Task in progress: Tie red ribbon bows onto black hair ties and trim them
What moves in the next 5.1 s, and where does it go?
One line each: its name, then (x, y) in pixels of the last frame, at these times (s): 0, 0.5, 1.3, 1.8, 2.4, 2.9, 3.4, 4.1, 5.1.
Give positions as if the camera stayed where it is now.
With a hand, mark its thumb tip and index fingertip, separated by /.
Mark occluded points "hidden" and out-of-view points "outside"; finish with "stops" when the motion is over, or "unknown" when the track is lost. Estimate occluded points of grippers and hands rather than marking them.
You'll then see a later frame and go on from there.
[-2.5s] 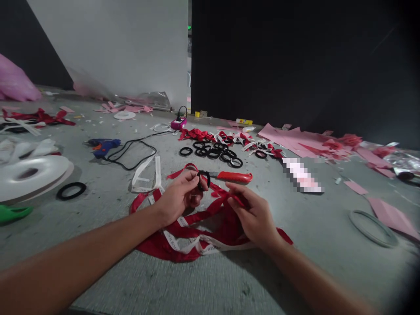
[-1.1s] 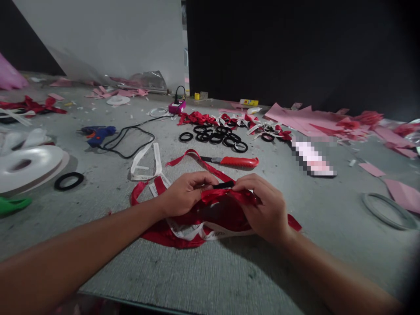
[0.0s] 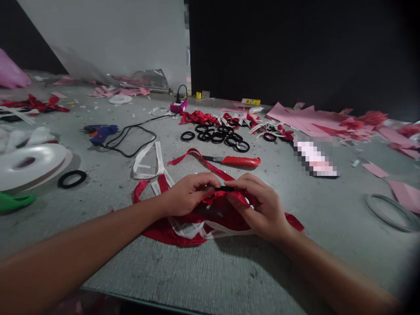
red ribbon bow on black hair tie: (224, 192) (224, 193) (223, 191) (216, 168) (221, 174) (288, 143) (254, 127) hidden hidden
red ribbon strip: (215, 170) (215, 170) (215, 170) (215, 170) (215, 170) (215, 170) (215, 170) (226, 177) (219, 191)
left hand: (217, 191)/(221, 194) (220, 193)/(222, 197) (222, 197)/(222, 197) (212, 176)/(216, 177) (216, 177)/(216, 178) (212, 176)/(214, 178) (213, 181)/(214, 182) (182, 152)/(184, 148) (205, 187)/(216, 187)
right hand: (230, 196)/(222, 184) (231, 193)/(225, 189) (228, 194)/(224, 188) (233, 182)/(226, 181) (236, 174)/(232, 180) (286, 144)/(283, 151) (248, 122)/(250, 124) (253, 168)/(250, 161) (220, 206)/(223, 208)

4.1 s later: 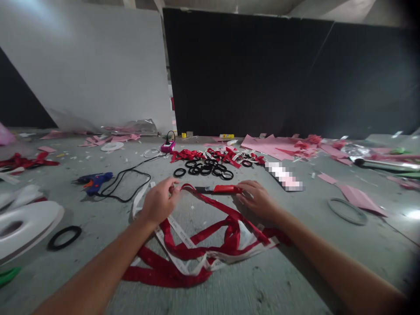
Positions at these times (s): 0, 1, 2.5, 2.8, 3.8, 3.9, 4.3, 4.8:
red ribbon strip: (220, 206) (217, 220) (213, 192) (236, 193) (243, 128) (238, 123) (225, 131) (231, 135)
left hand: (180, 189)/(180, 186) (205, 218)/(214, 217) (181, 191)/(183, 189) (204, 197)/(203, 172) (247, 118)/(247, 145) (236, 106)/(242, 131) (232, 117)/(239, 123) (243, 130)/(245, 134)
right hand: (240, 194)/(236, 188) (220, 234)/(222, 235) (244, 190)/(243, 196) (252, 186)/(247, 191) (266, 115)/(250, 98) (258, 102)/(242, 90) (228, 120)/(231, 113) (245, 125)/(238, 128)

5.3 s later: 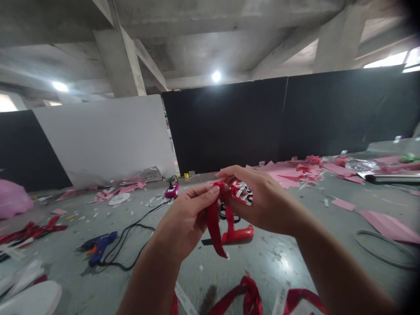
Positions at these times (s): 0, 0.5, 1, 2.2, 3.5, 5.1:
red ribbon strip: (219, 190) (222, 191) (209, 181) (212, 180) (232, 186) (197, 193)
left hand: (221, 188)/(223, 191) (226, 191)/(229, 195) (210, 180)/(211, 180) (201, 186)/(209, 178) (235, 195)/(237, 188) (203, 185)/(205, 174)
right hand: (228, 194)/(219, 183) (226, 185)/(222, 190) (212, 190)/(215, 204) (218, 182)/(229, 205) (238, 163)/(229, 167) unknown

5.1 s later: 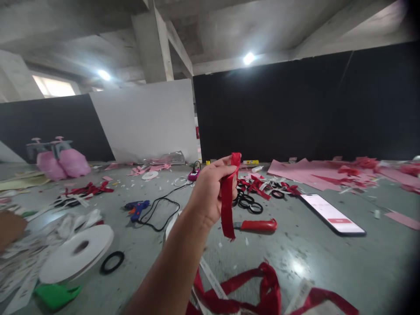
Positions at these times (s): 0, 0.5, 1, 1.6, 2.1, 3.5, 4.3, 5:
red ribbon strip: (230, 175) (232, 175) (246, 173) (276, 174) (276, 172) (270, 174) (274, 173) (268, 175)
left hand: (238, 167)/(239, 158) (239, 168)/(236, 152) (259, 179)/(253, 153) (274, 188)/(267, 156) (267, 191)/(270, 156) (259, 192)/(259, 147) (265, 194)/(265, 148) (256, 192)/(263, 150)

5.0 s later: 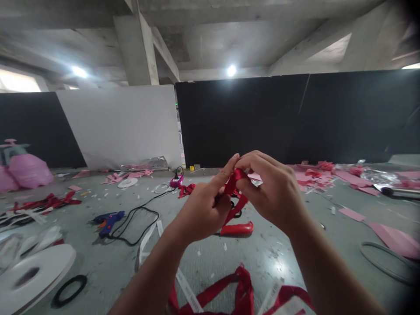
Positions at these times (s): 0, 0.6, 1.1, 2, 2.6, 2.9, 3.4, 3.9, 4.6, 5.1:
red ribbon strip: (236, 181) (241, 188) (216, 175) (211, 179) (228, 182) (214, 167) (217, 170) (225, 166) (206, 167) (238, 197)
left hand: (227, 198)/(233, 158) (243, 199)/(249, 192) (218, 173)/(217, 154) (214, 171)/(223, 165) (234, 192)/(239, 182) (218, 174)/(216, 152) (223, 183)/(227, 160) (221, 167)/(224, 170) (203, 164)/(204, 167) (240, 211)/(241, 218)
right hand: (243, 177)/(237, 177) (264, 159)/(247, 154) (223, 180)/(218, 169) (226, 181)/(225, 157) (233, 170)/(227, 167) (223, 172)/(215, 167) (219, 178)/(211, 179) (229, 163)/(220, 165) (220, 177)/(219, 167) (236, 169)/(231, 150)

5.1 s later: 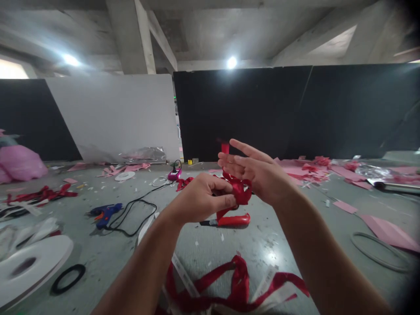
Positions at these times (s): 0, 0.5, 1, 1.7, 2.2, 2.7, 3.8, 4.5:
red ribbon strip: (236, 187) (222, 166) (220, 164) (220, 163) (217, 163) (221, 166) (223, 163) (216, 156)
left hand: (238, 201)/(238, 208) (226, 171)/(226, 177) (223, 166)/(219, 167) (225, 168)/(224, 171) (217, 167)/(217, 168) (220, 172)/(221, 179) (222, 170)/(222, 167) (204, 157)/(206, 161)
right hand: (235, 159)/(230, 141) (225, 169)/(221, 163) (221, 165)/(215, 168) (220, 163)/(215, 164) (224, 166)/(225, 173) (228, 164)/(227, 168) (227, 156)/(227, 170) (224, 154)/(223, 164)

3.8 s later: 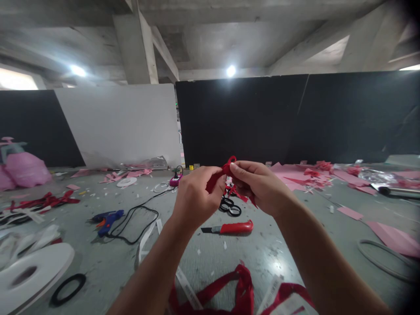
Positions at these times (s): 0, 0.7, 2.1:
red ribbon strip: (226, 170) (219, 163) (216, 172)
left hand: (224, 177)/(225, 173) (207, 164)/(209, 167) (198, 162)/(200, 165)
right hand: (229, 163)/(229, 176) (227, 161)/(225, 171) (225, 165)/(225, 163)

